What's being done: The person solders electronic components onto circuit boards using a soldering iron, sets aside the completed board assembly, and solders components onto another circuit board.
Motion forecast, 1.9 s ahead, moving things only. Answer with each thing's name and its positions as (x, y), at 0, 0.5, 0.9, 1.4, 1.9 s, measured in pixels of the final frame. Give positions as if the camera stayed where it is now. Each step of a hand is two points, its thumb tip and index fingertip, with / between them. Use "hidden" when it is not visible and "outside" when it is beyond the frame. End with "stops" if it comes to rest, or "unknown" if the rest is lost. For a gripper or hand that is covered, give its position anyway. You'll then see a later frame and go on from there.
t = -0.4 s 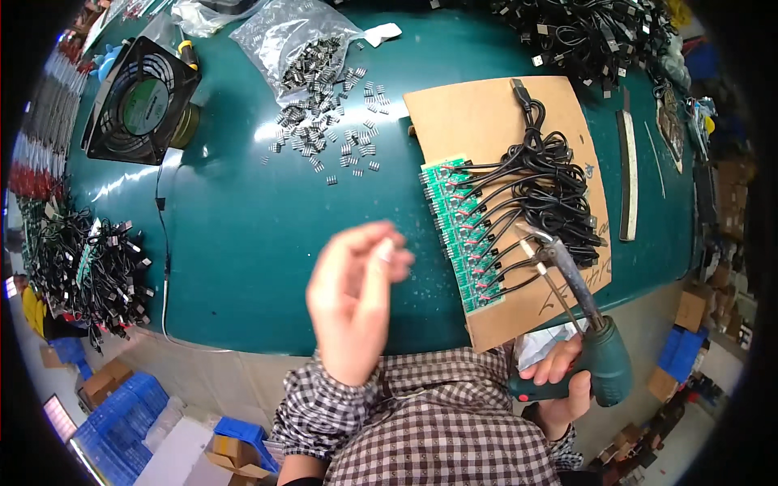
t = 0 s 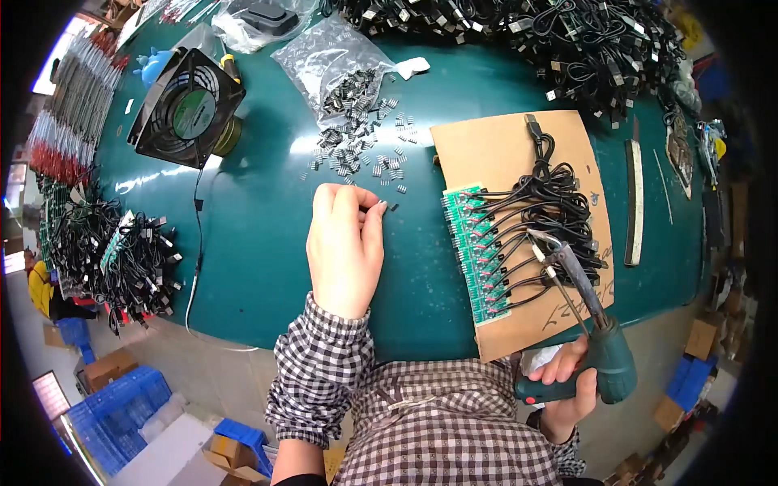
green-handled soldering gun: (599, 334) (594, 322) (576, 320) (556, 331) (550, 337)
small black pin header connector: (407, 241) (477, 311) (517, 337) (510, 341) (508, 348)
left hand: (374, 204)/(366, 203) (460, 305)/(459, 290) (499, 339)/(505, 326) (493, 351)/(501, 345) (490, 354)/(498, 347)
right hand: (593, 373)/(576, 341) (548, 371)/(560, 331) (511, 342)/(529, 330) (514, 348)/(529, 339) (514, 348)/(521, 343)

